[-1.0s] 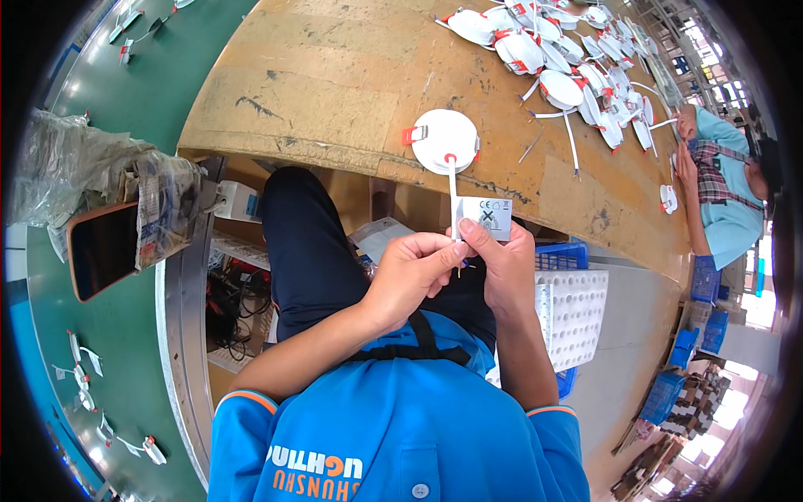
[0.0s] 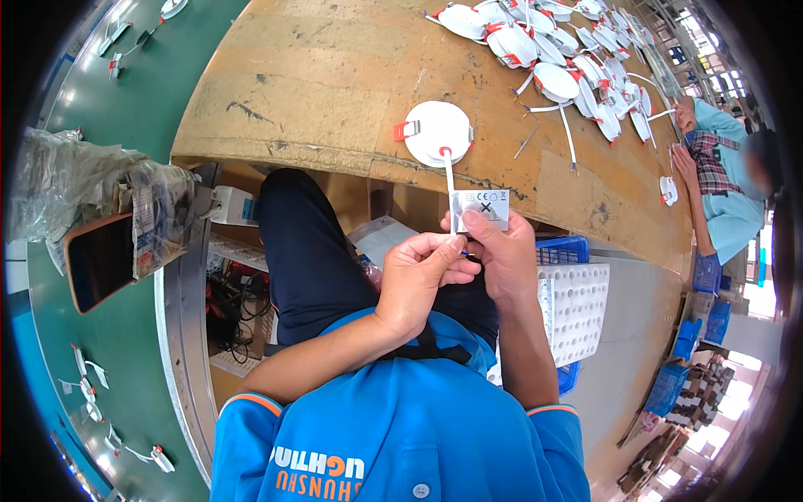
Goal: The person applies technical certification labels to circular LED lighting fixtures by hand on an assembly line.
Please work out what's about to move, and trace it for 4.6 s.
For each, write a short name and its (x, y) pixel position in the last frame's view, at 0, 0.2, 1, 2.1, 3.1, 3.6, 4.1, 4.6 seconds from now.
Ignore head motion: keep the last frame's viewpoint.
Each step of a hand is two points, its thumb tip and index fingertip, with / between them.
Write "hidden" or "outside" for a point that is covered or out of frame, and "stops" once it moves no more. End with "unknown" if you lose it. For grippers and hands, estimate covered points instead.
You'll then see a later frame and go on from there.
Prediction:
round white LED downlight with red clips: (438, 133) (438, 134) (435, 138) (434, 132) (47, 123) hidden hidden hidden
white label backing strip: (381, 238) (381, 238) (381, 238) (381, 238) (381, 238) (400, 258) (399, 248) (407, 266)
left hand: (457, 238)/(466, 244) (456, 239)/(466, 244) (460, 243)/(470, 247) (451, 207)/(447, 219) (396, 203)/(413, 195) (369, 246)/(358, 236) (380, 233)/(372, 227) (394, 241)/(392, 234)
right hand: (473, 211)/(467, 206) (464, 213)/(459, 206) (468, 203)/(461, 200) (487, 203)/(476, 205) (507, 234)/(497, 243) (441, 271)/(435, 277) (434, 275)/(431, 276) (402, 236)/(398, 224)

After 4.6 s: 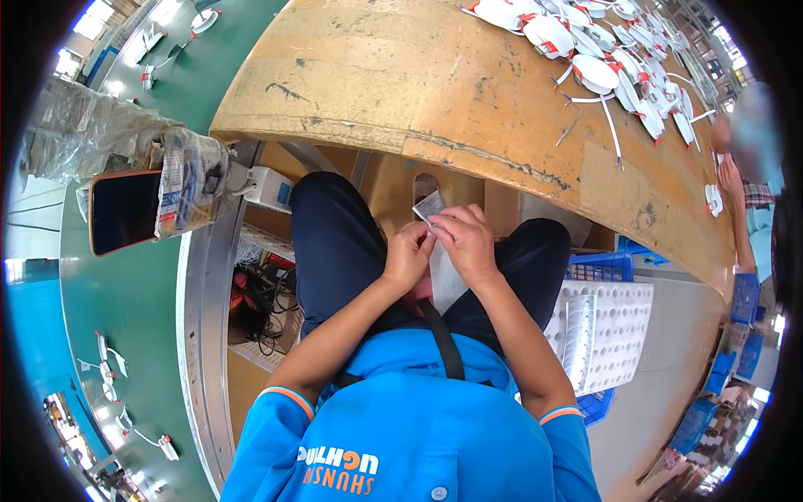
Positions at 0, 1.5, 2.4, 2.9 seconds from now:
white label backing strip: (444, 266) (433, 251) stops
silver certification label: (429, 207) (540, 300) (476, 292) (488, 283)
round white LED downlight with red clips: (595, 74) (595, 74) (376, 103) (405, 124)
left hand: (432, 239)/(430, 231) (599, 135)/(605, 132) (343, 29)/(360, 31) (432, 48)/(433, 50)
right hand: (440, 231)/(436, 217) (574, 305)/(573, 300) (520, 287)/(520, 282) (531, 284)/(530, 278)

